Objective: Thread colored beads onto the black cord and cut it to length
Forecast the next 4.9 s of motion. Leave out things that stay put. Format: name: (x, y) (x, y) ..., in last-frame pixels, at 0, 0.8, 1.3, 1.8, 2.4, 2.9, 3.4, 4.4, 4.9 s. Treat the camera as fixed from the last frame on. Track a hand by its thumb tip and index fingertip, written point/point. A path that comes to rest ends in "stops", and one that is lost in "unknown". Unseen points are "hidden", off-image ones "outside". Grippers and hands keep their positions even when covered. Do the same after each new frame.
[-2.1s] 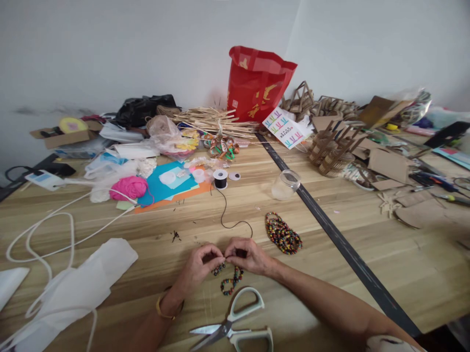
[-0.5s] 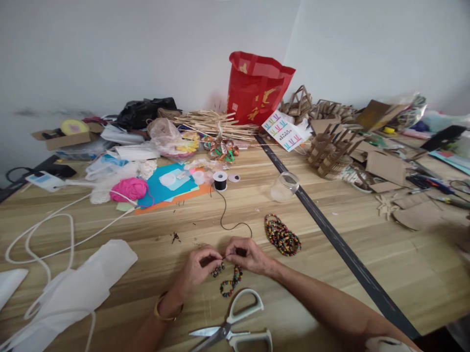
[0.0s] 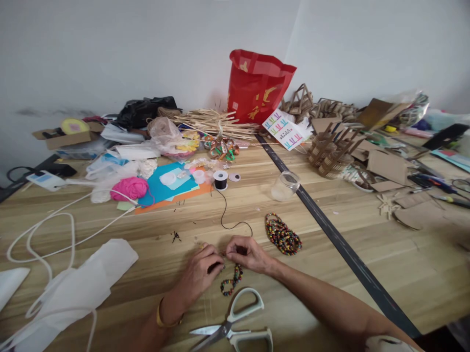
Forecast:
left hand: (222, 263)/(225, 269) (222, 265)/(225, 268) (221, 259)/(225, 263) (220, 258)/(222, 256) (221, 259)/(223, 259) stops

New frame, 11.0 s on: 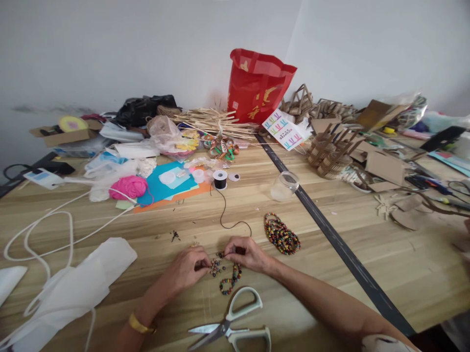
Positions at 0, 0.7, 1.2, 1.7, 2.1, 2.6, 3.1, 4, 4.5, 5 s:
left hand: (206, 268)/(210, 271) (214, 263)/(213, 263) (220, 259)/(219, 259) stops

